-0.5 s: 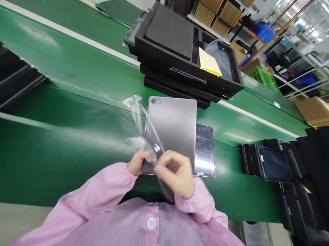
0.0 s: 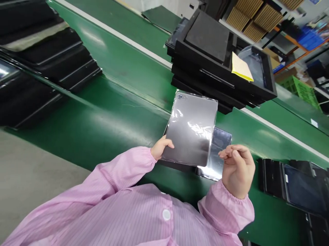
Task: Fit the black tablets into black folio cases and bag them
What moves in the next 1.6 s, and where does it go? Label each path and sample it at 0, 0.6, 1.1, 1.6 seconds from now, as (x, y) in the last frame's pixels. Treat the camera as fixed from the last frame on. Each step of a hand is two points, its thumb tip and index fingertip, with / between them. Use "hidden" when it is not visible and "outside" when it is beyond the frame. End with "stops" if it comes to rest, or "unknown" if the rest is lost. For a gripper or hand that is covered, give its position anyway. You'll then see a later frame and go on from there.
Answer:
gray-backed tablet in clear film: (198, 137) (210, 145) (178, 136) (180, 138)
small pile of film-covered tablets: (217, 152) (217, 152) (217, 152) (209, 150)
right hand: (229, 148)/(231, 149) (213, 149)/(210, 143) (226, 160)/(221, 151) (216, 157)/(218, 158)

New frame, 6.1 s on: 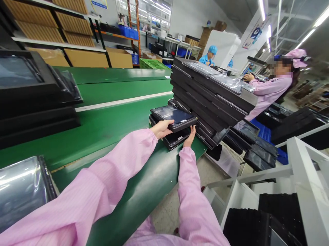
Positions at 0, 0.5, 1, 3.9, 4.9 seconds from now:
gray-backed tablet in clear film: (173, 115) (172, 122) (172, 121) (135, 140) hidden
black foam pad: (181, 126) (178, 140) (178, 138) hidden hidden
small pile of film-covered tablets: (22, 191) (22, 191) (22, 191) outside (154, 131)
left hand: (175, 122)/(174, 121) (174, 139)/(168, 139) (171, 130)/(171, 133) outside (84, 182)/(89, 173)
right hand: (189, 127)/(192, 124) (189, 127)/(192, 125) (194, 130)/(194, 123) (51, 208)/(66, 196) unknown

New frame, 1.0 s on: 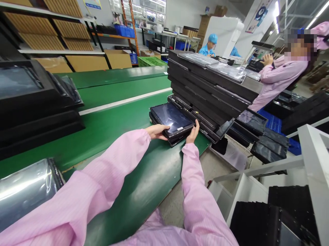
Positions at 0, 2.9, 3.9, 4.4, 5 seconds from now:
gray-backed tablet in clear film: (172, 118) (131, 139) hidden hidden hidden
small pile of film-covered tablets: (27, 190) outside (153, 129) (181, 111) (177, 111)
left hand: (171, 127)/(171, 129) outside/(15, 232) (90, 181)/(95, 172) (93, 182)/(93, 170) (95, 183)/(91, 171)
right hand: (194, 124)/(195, 118) (61, 206)/(74, 195) unknown

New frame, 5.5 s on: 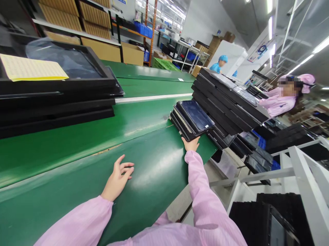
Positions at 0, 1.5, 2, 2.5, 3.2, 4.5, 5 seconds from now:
right hand: (187, 136)/(192, 133) (204, 119)/(205, 119) (199, 122)/(202, 121) (198, 120)/(201, 119) (178, 106)/(181, 101) unknown

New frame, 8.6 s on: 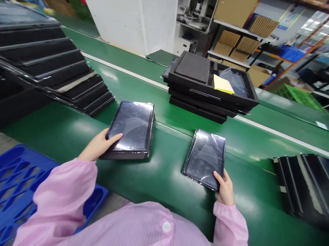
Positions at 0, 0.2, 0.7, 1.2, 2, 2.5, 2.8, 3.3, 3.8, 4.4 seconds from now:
stack of tablets with foam pads: (131, 133) (131, 133) (137, 141) (135, 132) (148, 124) (146, 124) (145, 123) stops
black tablet on foam pad: (132, 126) (133, 126) (141, 127) (186, 145) (178, 142) (175, 138) (175, 138) (175, 143) (171, 161) (179, 159)
clear protective film: (132, 126) (133, 126) (141, 127) (186, 143) (178, 141) (175, 138) (175, 138) (175, 143) (172, 163) (182, 162)
left hand: (122, 133)/(119, 131) (123, 133)/(121, 130) (128, 137)/(125, 126) (124, 137)/(113, 128) (128, 122)/(126, 116) unknown
right hand: (214, 169)/(215, 163) (210, 161)/(218, 156) (143, 140)/(150, 132) (188, 153)/(192, 145) (174, 152)/(179, 139) unknown

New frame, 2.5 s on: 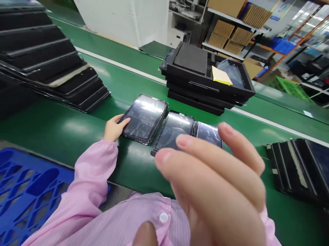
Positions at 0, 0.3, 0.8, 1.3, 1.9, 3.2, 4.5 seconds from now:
black tablet on foam pad: (175, 133) (175, 133) (174, 137) (173, 154) (181, 151) (179, 140) (179, 140)
clear protective film: (175, 133) (175, 133) (174, 137) (173, 157) (183, 155) (171, 163) (163, 142)

